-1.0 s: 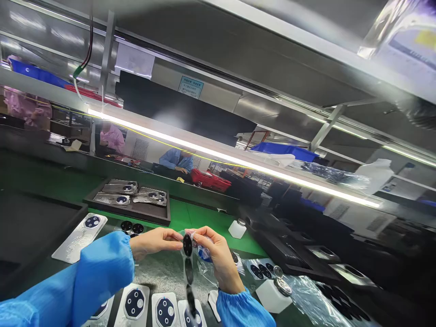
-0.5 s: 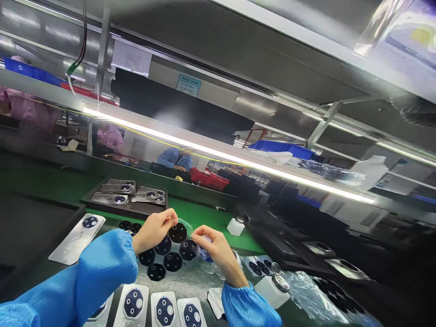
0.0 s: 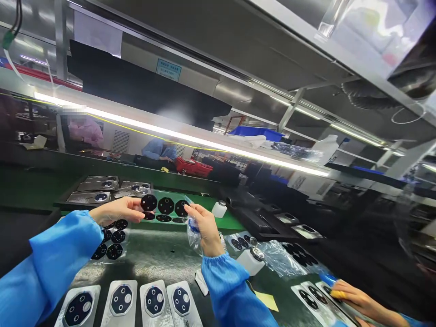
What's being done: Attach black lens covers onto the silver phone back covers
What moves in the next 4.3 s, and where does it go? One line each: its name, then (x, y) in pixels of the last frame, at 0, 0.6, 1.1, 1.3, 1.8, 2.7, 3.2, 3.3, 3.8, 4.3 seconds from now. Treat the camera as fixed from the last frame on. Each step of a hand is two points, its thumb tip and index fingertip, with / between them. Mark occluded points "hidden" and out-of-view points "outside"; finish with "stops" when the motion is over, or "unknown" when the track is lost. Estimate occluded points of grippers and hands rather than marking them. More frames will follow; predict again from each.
clear sheet of black lens covers: (165, 210) (150, 241) (142, 245) (142, 245) (141, 247) stops
crumpled wad of clear and blue film: (194, 233) (175, 256) (167, 273) (169, 269) (149, 236) stops
left hand: (148, 218)/(148, 215) (147, 217)/(147, 218) (145, 222)/(145, 222) (145, 219)/(144, 219) (139, 212)/(139, 214) unknown
right hand: (183, 205)/(183, 211) (162, 241)/(165, 250) (150, 257)/(156, 267) (155, 257)/(165, 258) (137, 224)/(138, 224) stops

